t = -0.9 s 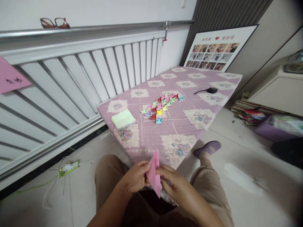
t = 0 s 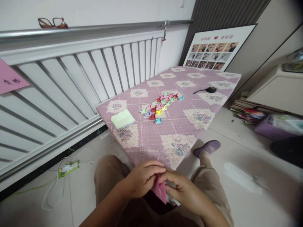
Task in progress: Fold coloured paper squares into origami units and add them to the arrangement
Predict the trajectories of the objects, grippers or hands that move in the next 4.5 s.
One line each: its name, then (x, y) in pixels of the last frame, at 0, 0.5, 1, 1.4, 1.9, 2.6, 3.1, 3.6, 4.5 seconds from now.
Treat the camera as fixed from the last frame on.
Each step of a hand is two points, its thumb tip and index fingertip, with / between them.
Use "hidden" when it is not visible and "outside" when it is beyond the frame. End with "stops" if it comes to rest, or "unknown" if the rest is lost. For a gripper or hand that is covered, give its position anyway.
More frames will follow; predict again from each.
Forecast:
pink folded origami paper: (160, 188) (161, 190) (164, 196) (165, 195) (161, 181) (160, 166) (161, 172) (162, 174) (159, 167)
left hand: (155, 175)/(168, 170) (157, 178)/(167, 174) (158, 183)/(164, 184) (156, 187)/(159, 190) (153, 185)/(149, 180) (163, 176)/(163, 169) (164, 178)/(165, 182) (163, 176)/(163, 181) (156, 176)/(156, 172)
right hand: (160, 184)/(159, 187) (162, 186)/(161, 188) (164, 191)/(166, 195) (166, 189)/(169, 193) (167, 176)/(169, 183) (166, 169)/(171, 177) (166, 169)/(165, 172) (166, 165)/(167, 170) (161, 157)/(162, 163)

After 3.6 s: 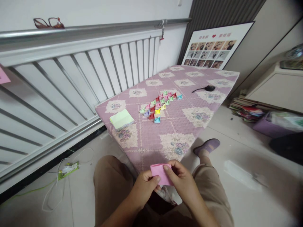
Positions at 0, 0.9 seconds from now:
pink folded origami paper: (160, 174) (158, 167)
left hand: (161, 176)/(162, 181) (155, 175)/(155, 172)
right hand: (165, 165)/(166, 170) (160, 157)/(160, 162)

